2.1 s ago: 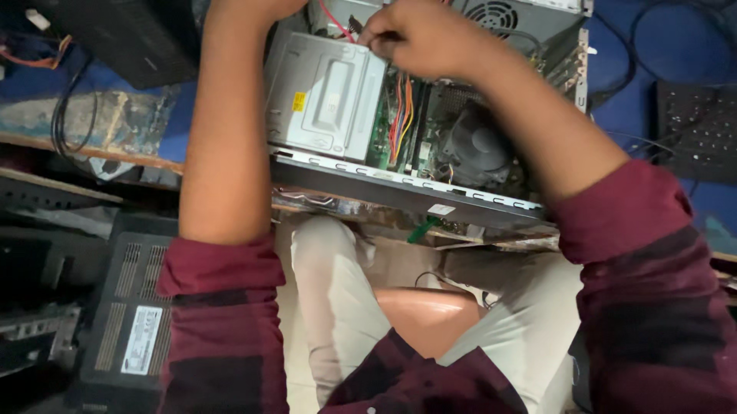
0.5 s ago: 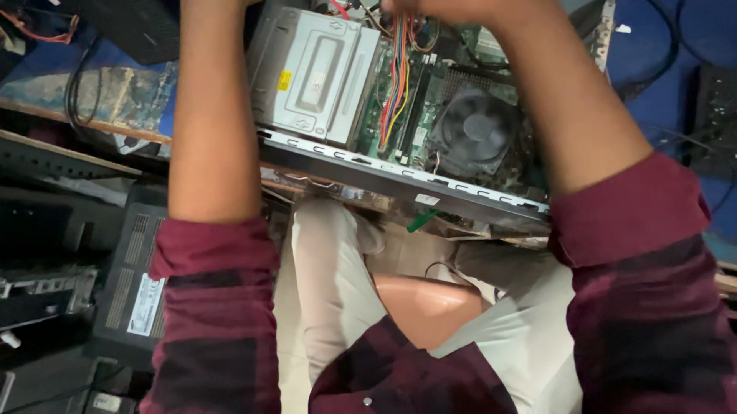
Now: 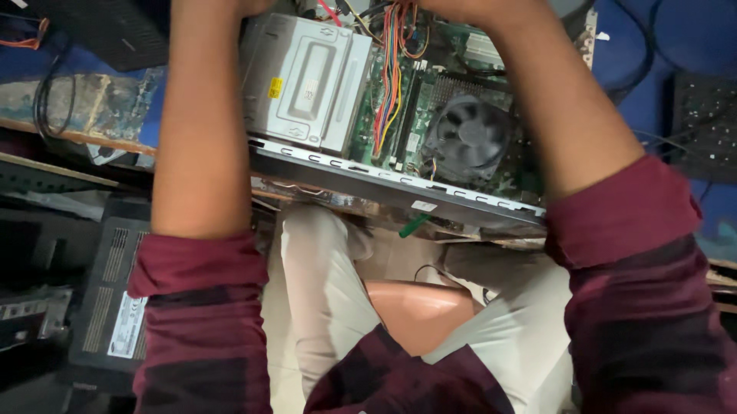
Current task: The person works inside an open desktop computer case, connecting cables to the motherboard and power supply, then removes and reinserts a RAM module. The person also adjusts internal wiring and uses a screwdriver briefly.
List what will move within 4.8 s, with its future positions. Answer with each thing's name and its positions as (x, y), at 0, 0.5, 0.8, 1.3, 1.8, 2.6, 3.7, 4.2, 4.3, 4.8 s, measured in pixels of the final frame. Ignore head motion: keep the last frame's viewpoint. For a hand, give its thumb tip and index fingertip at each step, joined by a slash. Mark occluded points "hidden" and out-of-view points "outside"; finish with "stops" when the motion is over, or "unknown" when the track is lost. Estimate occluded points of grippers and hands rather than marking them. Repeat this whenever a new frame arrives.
black sleeved power cable with white connector: (466, 68) (466, 68) (466, 68) (466, 68) (466, 68) (466, 68) (493, 70) (497, 78) stops

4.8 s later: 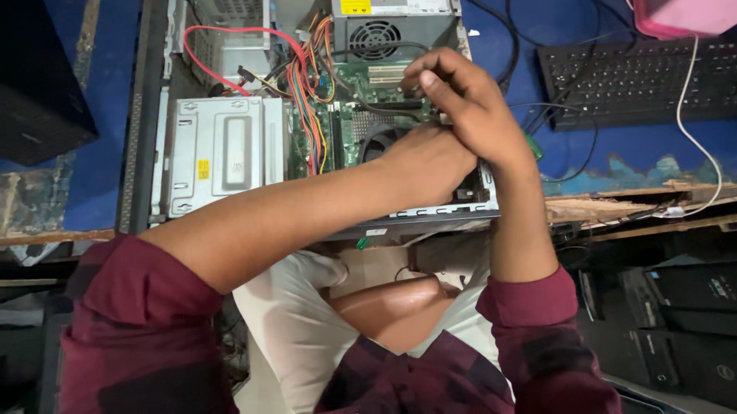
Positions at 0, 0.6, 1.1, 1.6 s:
black sleeved power cable with white connector: (391, 113) hidden hidden (162, 79)
left hand: (443, 178)/(454, 165) (423, 50)/(424, 41) unknown
right hand: (426, 79)/(413, 77) (493, 44)/(451, 31) (465, 50)/(447, 34) (441, 61)/(428, 53)

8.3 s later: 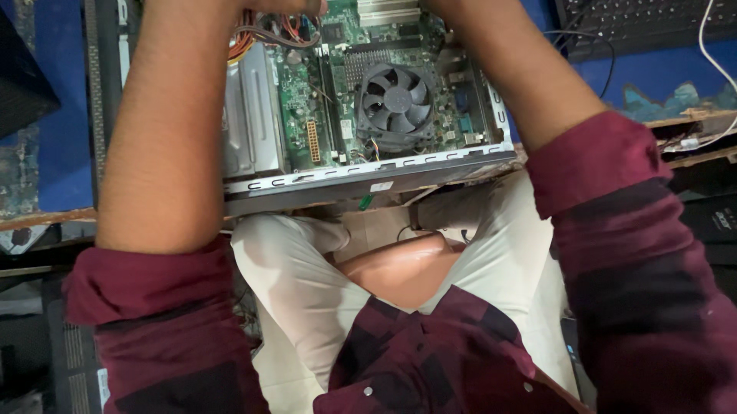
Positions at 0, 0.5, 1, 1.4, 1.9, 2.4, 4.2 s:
multicolored power wire bundle: hidden hidden (274, 47) (287, 46) (285, 39) (290, 35) outside

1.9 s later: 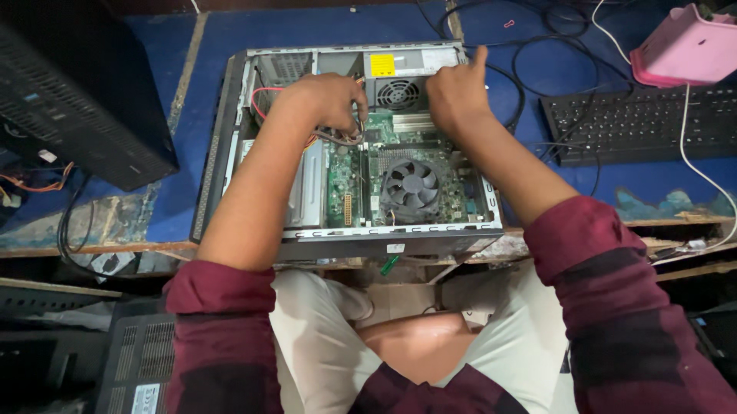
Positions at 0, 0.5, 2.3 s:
multicolored power wire bundle: (328, 135) (332, 132) (326, 93)
left hand: (349, 140)/(359, 119) (354, 134)/(363, 119) (350, 76)/(355, 68)

